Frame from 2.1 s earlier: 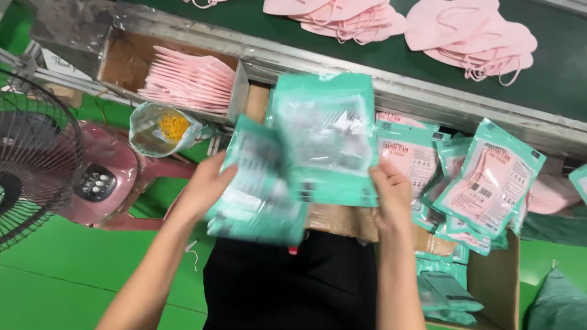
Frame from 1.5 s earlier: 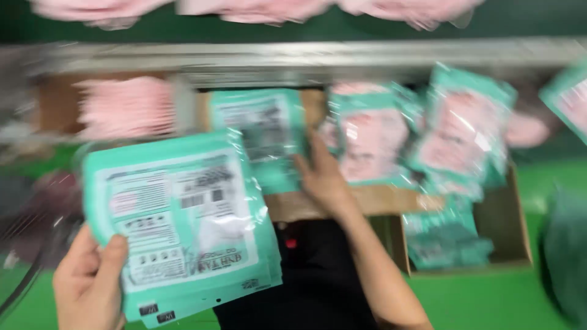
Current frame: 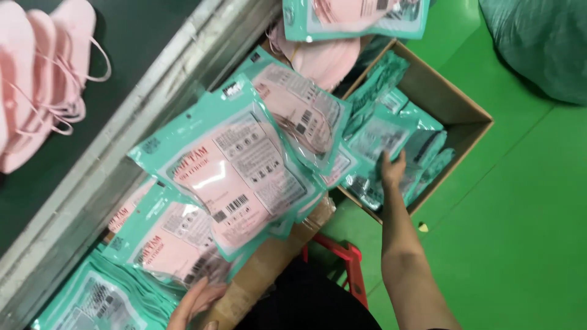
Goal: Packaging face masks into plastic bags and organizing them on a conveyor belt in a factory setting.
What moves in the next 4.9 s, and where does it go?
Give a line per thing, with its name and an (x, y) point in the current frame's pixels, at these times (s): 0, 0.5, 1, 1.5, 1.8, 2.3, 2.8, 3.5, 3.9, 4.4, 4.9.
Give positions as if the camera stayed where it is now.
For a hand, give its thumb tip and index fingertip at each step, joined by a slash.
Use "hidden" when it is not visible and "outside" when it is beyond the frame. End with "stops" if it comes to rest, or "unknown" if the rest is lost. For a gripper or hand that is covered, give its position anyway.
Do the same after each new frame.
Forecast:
bunch of empty teal bags: (378, 142) (327, 185) stops
stack of pink masks: (44, 78) (23, 110) (183, 150) (199, 260) (211, 269) (209, 259) (212, 243) (172, 283) (166, 289) (144, 281) (160, 313)
left hand: (214, 317)/(201, 279) (41, 195)/outside outside outside outside outside outside outside outside outside outside
right hand: (384, 152)/(395, 145) (374, 176)/(390, 167) (199, 298)/(184, 256) outside outside/(122, 317) outside/(129, 305) (193, 310)/(181, 295) outside outside outside outside

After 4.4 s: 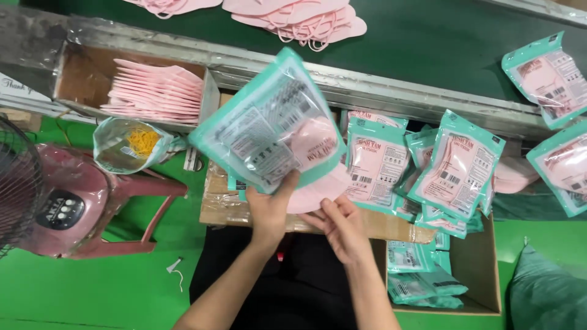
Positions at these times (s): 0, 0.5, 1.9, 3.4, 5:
stack of pink masks: (316, 167) (337, 198) (348, 237) (355, 233) (402, 144)
teal plastic mask bag: (271, 124) (331, 196) (348, 226) (356, 224) (407, 145)
stack of pink masks: hidden (482, 33) (482, 33) (482, 33) (412, 35)
left hand: (298, 177)/(294, 168) (357, 265)/(365, 254) (335, 219)/(333, 212) (347, 228)/(347, 205) (400, 26)/(393, 23)
right hand: (331, 204)/(324, 193) (359, 218)/(372, 212) (381, 222)/(379, 227) (374, 234)/(396, 200) (413, 155)/(401, 156)

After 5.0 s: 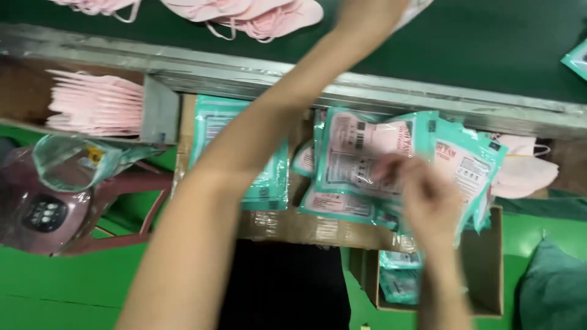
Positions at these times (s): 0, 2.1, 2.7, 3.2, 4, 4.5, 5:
stack of pink masks: (408, 11) hidden (336, 246) (325, 233) (316, 227) (331, 271) (327, 263)
teal plastic mask bag: (243, 151) (243, 151) (243, 151) (243, 151) (276, 140) (316, 134) (340, 148)
right hand: (401, 165)/(388, 167) (433, 277)/(458, 257) (325, 243)/(368, 197) (349, 224)/(353, 206) (296, 181)/(302, 178) (339, 203)/(345, 190) (329, 204)/(348, 193)

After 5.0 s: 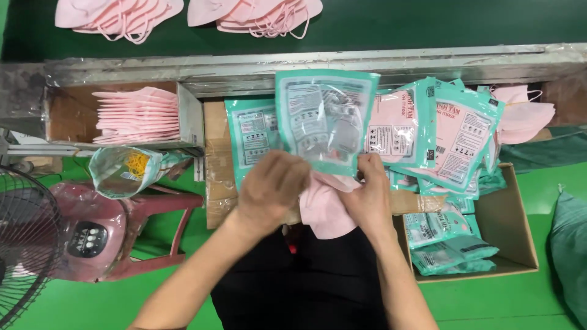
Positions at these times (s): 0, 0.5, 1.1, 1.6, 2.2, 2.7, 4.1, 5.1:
stack of pink masks: (327, 200) (334, 203) (334, 193) (337, 195) (345, 186) (344, 188) (368, 219) hidden
teal plastic mask bag: (326, 121) (329, 121) (322, 120) (328, 123) (348, 112) (308, 149) (379, 211) outside
stack of pink masks: (255, 14) (255, 14) (255, 14) (255, 14) (255, 14) (255, 14) (255, 14) (408, 17)
left hand: (304, 174)/(303, 166) (324, 187)/(323, 180) (321, 188)/(336, 164) (327, 182)/(334, 164) (298, 160)/(305, 138) (322, 196)/(311, 176) (333, 179)/(335, 165) (410, 39)/(423, 3)
right hand: (326, 178)/(342, 165) (338, 175)/(345, 157) (339, 172)/(351, 169) (343, 172)/(354, 169) (357, 175)/(363, 172) (355, 169)/(405, 143) (426, 183)/(427, 174) outside

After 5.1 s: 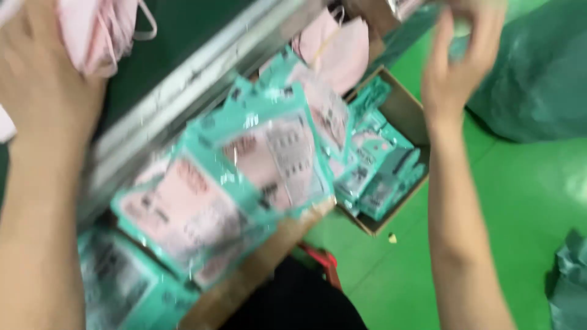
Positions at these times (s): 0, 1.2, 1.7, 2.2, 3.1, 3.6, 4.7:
teal plastic mask bag: (411, 7) outside (0, 57) (0, 57) hidden hidden hidden
stack of pink masks: (96, 32) outside outside outside (164, 266) outside outside
teal plastic mask bag: (124, 282) (124, 282) (124, 282) (124, 282) (83, 287) (51, 327) outside
left hand: (112, 66)/(68, 23) outside outside (184, 322)/(116, 318) (127, 302)/(119, 296) outside outside
right hand: (429, 18)/(444, 21) outside outside/(153, 312) (181, 328)/(115, 297) (165, 254)/(156, 235) (123, 318)/(123, 308) outside

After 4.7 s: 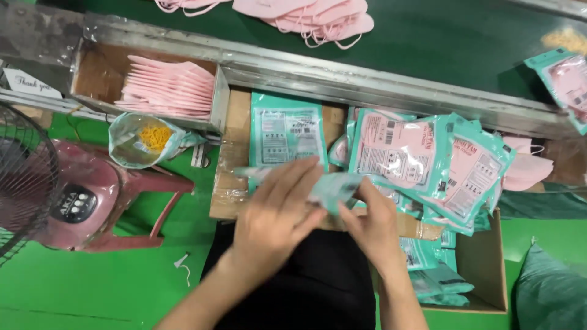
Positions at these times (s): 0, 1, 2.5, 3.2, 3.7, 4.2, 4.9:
stack of pink masks: (280, 179) (326, 232) (511, 70) hidden hidden hidden hidden
teal plastic mask bag: (303, 185) (331, 218) (495, 73) hidden hidden hidden hidden
stack of pink masks: (307, 18) (307, 18) (303, 211) (299, 197) (308, 195) (313, 162) (324, 227)
teal plastic mask bag: (287, 138) (287, 138) (287, 138) (263, 153) (301, 150) (307, 158) (328, 218)
left hand: (318, 212)/(318, 191) (320, 204)/(320, 201) (300, 219)/(282, 182) (276, 187)/(281, 171) (263, 193)/(230, 158) (323, 222)/(319, 202) (281, 190)/(286, 182)
right hand: (335, 200)/(345, 184) (352, 204)/(354, 206) (308, 220)/(313, 199) (314, 184)/(311, 179) (329, 183)/(335, 174) (328, 196)/(324, 186) (378, 199)/(380, 193)

